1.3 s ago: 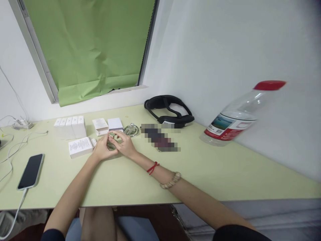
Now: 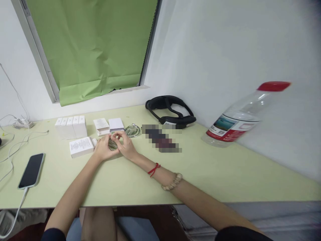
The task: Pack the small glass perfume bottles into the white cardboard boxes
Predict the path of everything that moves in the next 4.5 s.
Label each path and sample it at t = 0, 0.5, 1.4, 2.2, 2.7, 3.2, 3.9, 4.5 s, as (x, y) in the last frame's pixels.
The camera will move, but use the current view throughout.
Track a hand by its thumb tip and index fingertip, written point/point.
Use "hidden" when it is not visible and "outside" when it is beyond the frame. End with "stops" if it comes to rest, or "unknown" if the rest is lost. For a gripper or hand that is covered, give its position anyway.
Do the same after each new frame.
right hand: (113, 137)/(112, 135) (111, 138)/(112, 134) (114, 133)/(117, 130) (110, 136)/(109, 133) (142, 117)/(140, 115) (141, 128)/(139, 127) (141, 130)/(136, 129) (139, 133)/(139, 128)

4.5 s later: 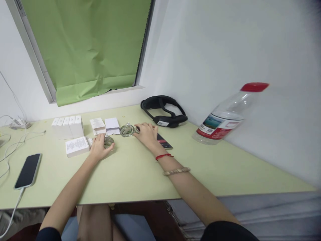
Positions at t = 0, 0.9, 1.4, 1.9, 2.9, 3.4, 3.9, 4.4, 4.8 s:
coiled white cable: (108, 141) (108, 142) (109, 142) (109, 141) (109, 142) (110, 142) (112, 143) (114, 139) (119, 136)
right hand: (135, 132)/(134, 127) (136, 127)/(135, 122) (136, 129)/(133, 124) (135, 123)/(138, 121) (135, 127)/(130, 125) (134, 126)/(129, 124) (135, 125)/(129, 121) (113, 136)/(111, 133) (116, 134)/(114, 130)

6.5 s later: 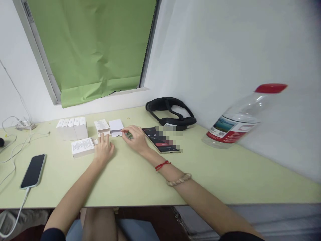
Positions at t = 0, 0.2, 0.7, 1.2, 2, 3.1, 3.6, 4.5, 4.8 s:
white cardboard box with printed text: (83, 147) (92, 146) (94, 146) (97, 144) (96, 143) (91, 142) stops
white folded cardboard insert: hidden hidden hidden (111, 144) (112, 141) (115, 139) (115, 135) stops
left hand: (110, 143)/(108, 136) (119, 150)/(123, 144) (105, 141)/(101, 137) (108, 141)/(107, 139) (106, 139)/(105, 137) (100, 137)/(98, 135) stops
right hand: (124, 132)/(122, 133) (124, 132)/(122, 133) (116, 142)/(112, 142) (114, 147)/(111, 141) (113, 142)/(114, 141) (128, 135)/(130, 135) (126, 136)/(126, 131) (129, 128)/(125, 130) (121, 135)/(118, 134)

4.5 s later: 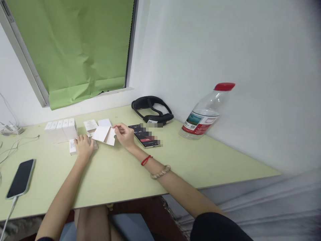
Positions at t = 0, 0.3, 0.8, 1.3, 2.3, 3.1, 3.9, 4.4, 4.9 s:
white cardboard box with printed text: (81, 145) (81, 145) (81, 145) (81, 145) (85, 144) (97, 142) (103, 145) (101, 142) (103, 128)
white folded cardboard insert: (104, 135) (104, 136) (109, 118) (106, 125) stops
left hand: (90, 139)/(87, 139) (90, 139)/(87, 139) (91, 139)/(87, 139) (91, 139)/(88, 139) (94, 139)/(92, 138) (102, 145)/(103, 142) (114, 150)/(108, 138) (91, 138)/(90, 134) (91, 146)/(93, 140)
right hand: (115, 128)/(113, 130) (109, 135)/(106, 134) (110, 130)/(110, 121) (107, 133)/(108, 122) (107, 134)/(104, 129) (107, 140)/(104, 136) (111, 145)/(109, 140) (108, 140)/(106, 135) (108, 132)/(109, 131)

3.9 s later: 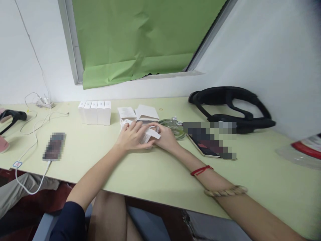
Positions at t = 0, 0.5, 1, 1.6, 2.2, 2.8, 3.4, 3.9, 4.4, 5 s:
white cardboard box with printed text: (138, 133) (144, 128) (150, 112) (129, 110) (124, 110) (130, 108) (131, 107) (133, 106) (136, 108) (136, 108)
white cardboard box: (107, 112) (107, 112) (107, 112) (107, 112) (107, 112) (107, 112) (107, 112) (107, 112) (107, 106) (108, 105)
left hand: (152, 141)/(148, 126) (126, 122)/(124, 117) (120, 130)/(124, 125) (126, 132)/(125, 129) (122, 128)/(123, 130) (120, 127)/(121, 128) (121, 126)/(122, 129) (120, 124)/(121, 126) (105, 118)/(105, 107) (108, 116)/(105, 106)
right hand: (148, 135)/(145, 128) (148, 129)/(145, 122) (151, 119)/(150, 119) (132, 119)/(133, 116) (125, 119)/(129, 112) (129, 119)/(132, 116) (129, 117)/(131, 113) (133, 115)/(133, 114) (118, 131)/(115, 129) (117, 135)/(114, 133)

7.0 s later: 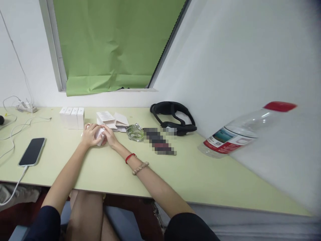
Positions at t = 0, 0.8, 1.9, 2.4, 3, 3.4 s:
left hand: (100, 134)/(102, 128) (94, 127)/(95, 129) (94, 127)/(94, 132) stops

